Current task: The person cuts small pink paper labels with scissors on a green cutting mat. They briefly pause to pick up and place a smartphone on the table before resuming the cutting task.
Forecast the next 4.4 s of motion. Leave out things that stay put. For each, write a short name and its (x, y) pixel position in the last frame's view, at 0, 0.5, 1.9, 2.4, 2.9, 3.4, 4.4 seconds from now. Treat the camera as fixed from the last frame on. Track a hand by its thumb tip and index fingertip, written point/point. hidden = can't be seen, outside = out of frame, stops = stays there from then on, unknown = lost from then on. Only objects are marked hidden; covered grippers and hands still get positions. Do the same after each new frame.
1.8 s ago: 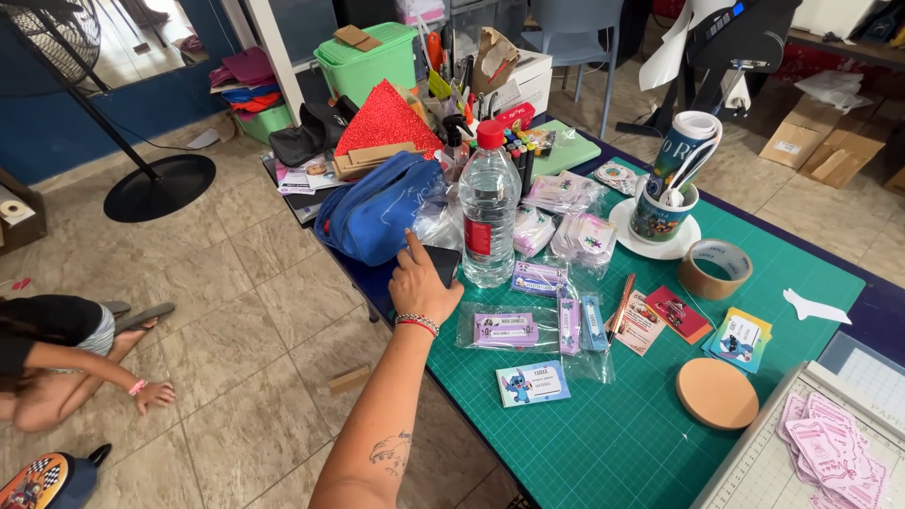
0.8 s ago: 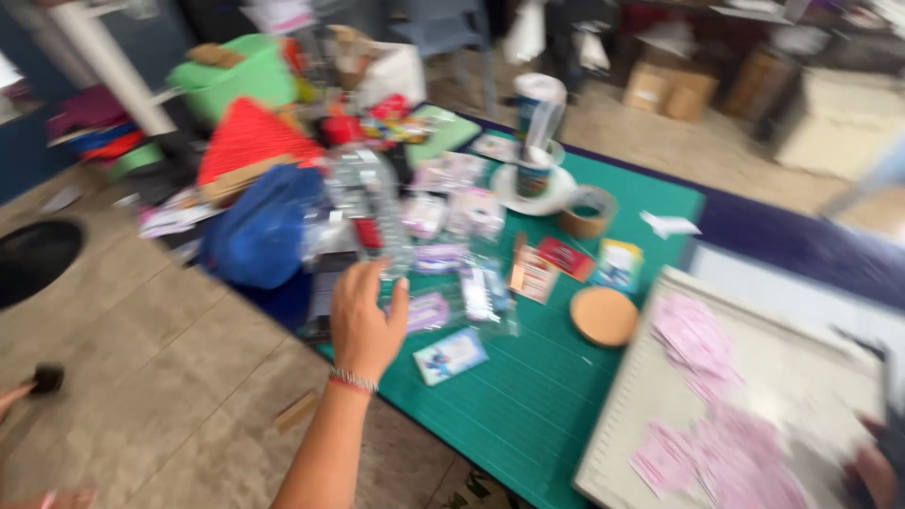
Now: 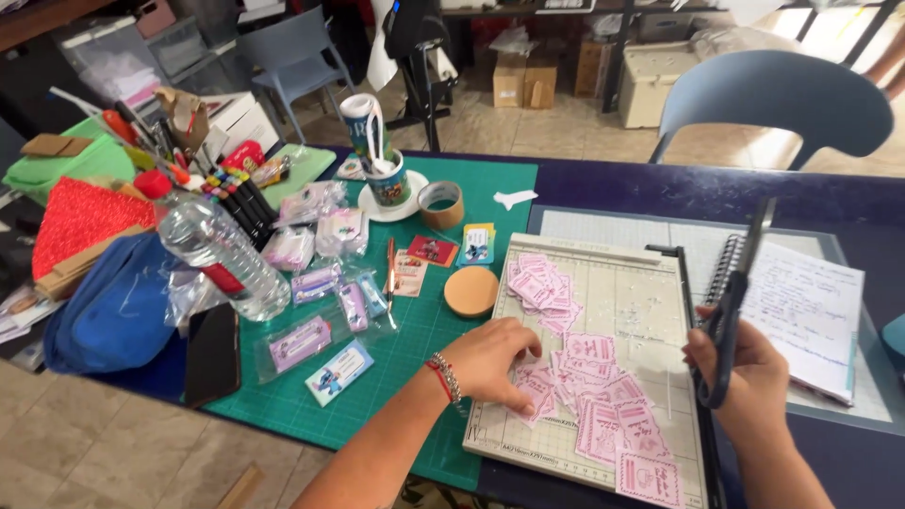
dark-handled scissors: (730, 311) (679, 306) (658, 302) (639, 316) (632, 326) stops
pink paper label: (534, 392) (526, 384) (524, 374) (602, 290) (590, 299) (583, 301) (581, 301)
left hand: (534, 416)/(533, 364) (523, 392)/(523, 355) (524, 383)/(519, 351) (590, 281)/(593, 267) (589, 306)/(591, 275) (582, 304)/(588, 274) (581, 305)/(585, 277)
right hand: (689, 336)/(696, 316) (655, 328)/(649, 312) (636, 330)/(632, 313) (644, 358)/(605, 338) (631, 366)/(621, 374) (625, 368)/(617, 372) (622, 367)/(620, 374)

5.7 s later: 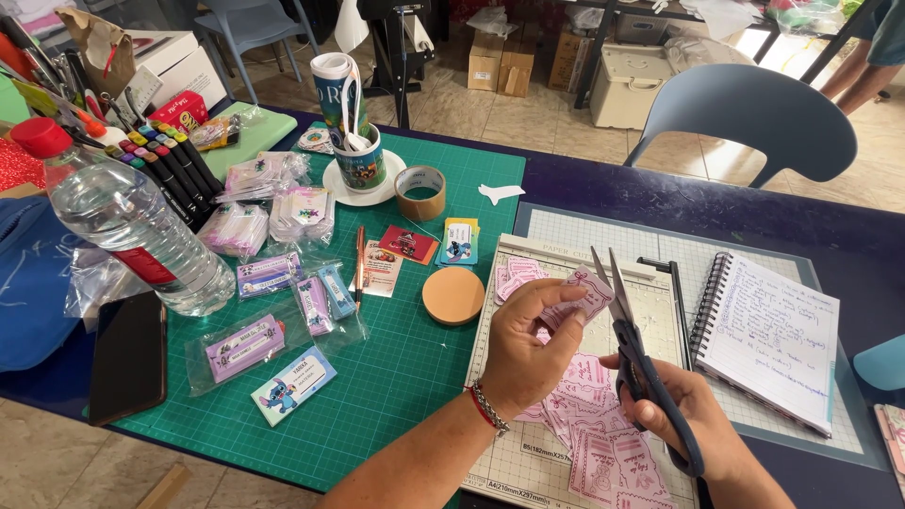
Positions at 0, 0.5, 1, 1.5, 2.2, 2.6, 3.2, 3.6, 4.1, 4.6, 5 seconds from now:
pink paper label: (577, 300) (562, 289) (588, 316) (586, 317) (585, 315) (586, 316) (584, 314) (578, 309) (565, 298) (555, 291) (551, 287)
left hand: (579, 315)/(585, 293) (567, 305)/(548, 260) (589, 324)/(592, 294) (585, 323)/(590, 294) (587, 321)/(589, 293) (589, 323)/(590, 296) (584, 317)/(587, 292) (577, 308)/(568, 276) (562, 295)/(551, 271) (553, 289)/(537, 264) (549, 288)/(532, 260)
right hand: (637, 406)/(600, 364) (633, 403)/(600, 368) (645, 411)/(600, 357) (640, 408)/(601, 357) (633, 404)/(600, 358) (632, 403)/(601, 362) (632, 403)/(603, 369) (633, 403)/(605, 368) (635, 408)/(605, 372) (633, 412)/(604, 376) (632, 412)/(608, 383)

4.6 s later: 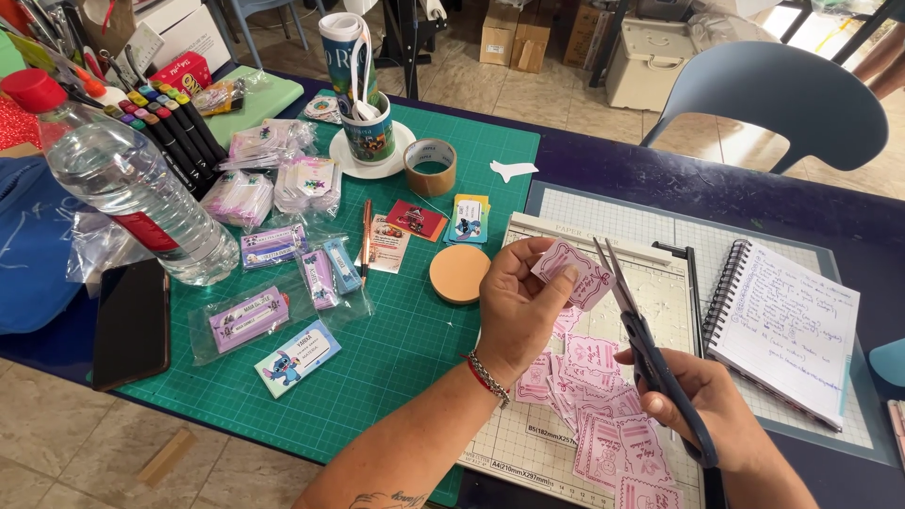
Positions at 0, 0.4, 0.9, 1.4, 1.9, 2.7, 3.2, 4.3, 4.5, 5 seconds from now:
pink paper label: (573, 274) (569, 270) (608, 312) (609, 316) (603, 315) (581, 292) (579, 293) (586, 297) (584, 295) (574, 278)
left hand: (571, 271)/(555, 245) (567, 270)/(550, 241) (609, 309)/(605, 280) (612, 313)/(609, 284) (606, 309)/(608, 277) (588, 287)/(576, 261) (594, 290)/(591, 271) (604, 301)/(590, 268) (599, 297)/(585, 264) (584, 284)/(565, 251)
right hand: (647, 401)/(616, 363) (645, 400)/(620, 369) (653, 401)/(639, 398) (652, 402)/(636, 396) (649, 400)/(632, 385) (649, 400)/(616, 360) (652, 403)/(616, 357) (650, 400)/(618, 359) (651, 400)/(619, 362) (650, 404)/(621, 368)

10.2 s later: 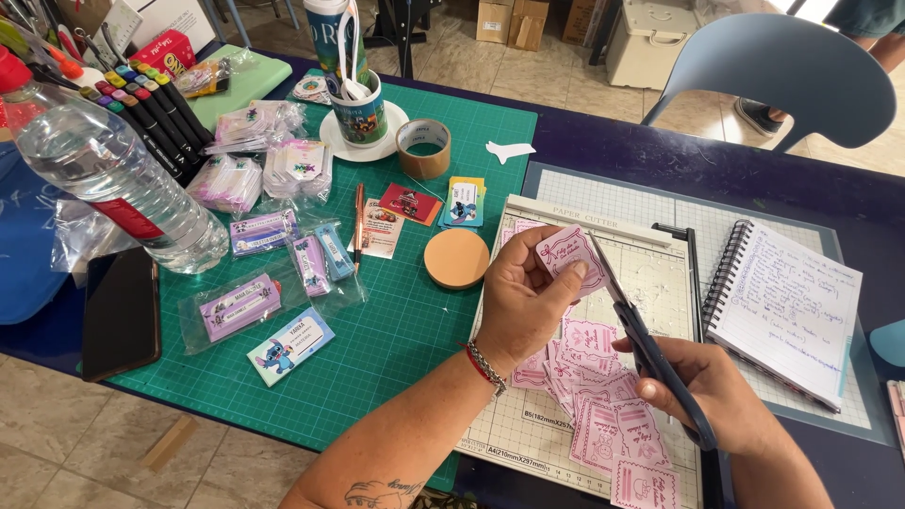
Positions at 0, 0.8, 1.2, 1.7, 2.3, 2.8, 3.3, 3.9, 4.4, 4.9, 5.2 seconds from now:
dark-handled scissors: (635, 327) (634, 324) (634, 325) (634, 323) (784, 279) (767, 279) (732, 286) (715, 307) (698, 306) stops
pink paper label: (571, 262) (573, 262) (572, 262) (572, 262) (531, 246) stops
pink paper label: (529, 372) (529, 372) (529, 372) (529, 372) (529, 372) (534, 361) (514, 335) (683, 277) (674, 282) stops
left hand: (582, 270)/(567, 235) (583, 269)/(569, 236) (583, 269)/(569, 236) (582, 269)/(568, 237) (540, 246)/(543, 219) (546, 380)/(533, 329) (515, 340)/(509, 308) (677, 268)/(691, 248) (674, 278)/(685, 253) (672, 277)/(681, 252) (672, 279)/(676, 254)
right hand: (637, 385)/(615, 355) (640, 387)/(614, 349) (638, 384)/(616, 352) (636, 382)/(619, 356) (744, 300)/(721, 299) (727, 301)/(713, 288) (699, 312)/(685, 295) (711, 363)/(653, 354) (689, 359)/(651, 345) (683, 356)/(654, 341) (680, 353)/(652, 344)

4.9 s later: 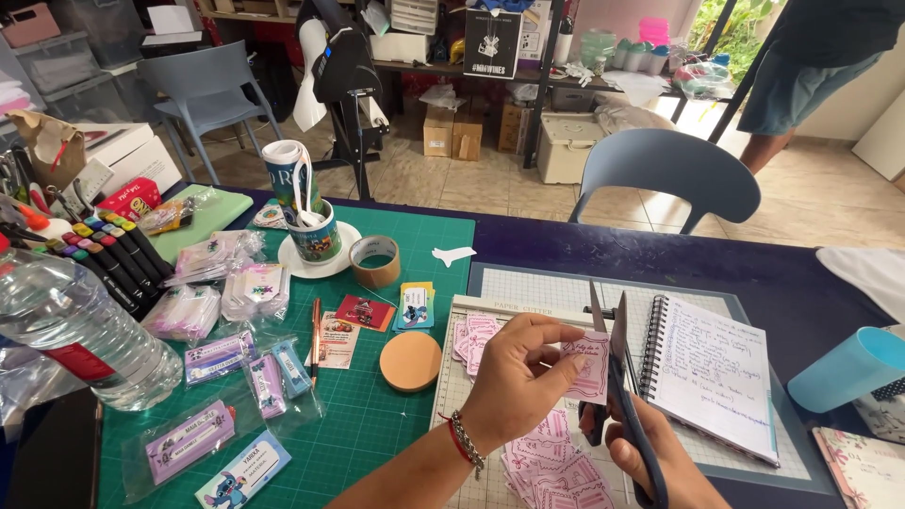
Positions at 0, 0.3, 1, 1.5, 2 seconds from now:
pink paper label: (584, 366) (585, 365) (586, 366) (576, 354) (565, 344)
right hand: (610, 432)/(591, 421) (608, 429)/(591, 424) (614, 434)/(597, 432) (610, 428)/(592, 430) (615, 432)/(578, 394)

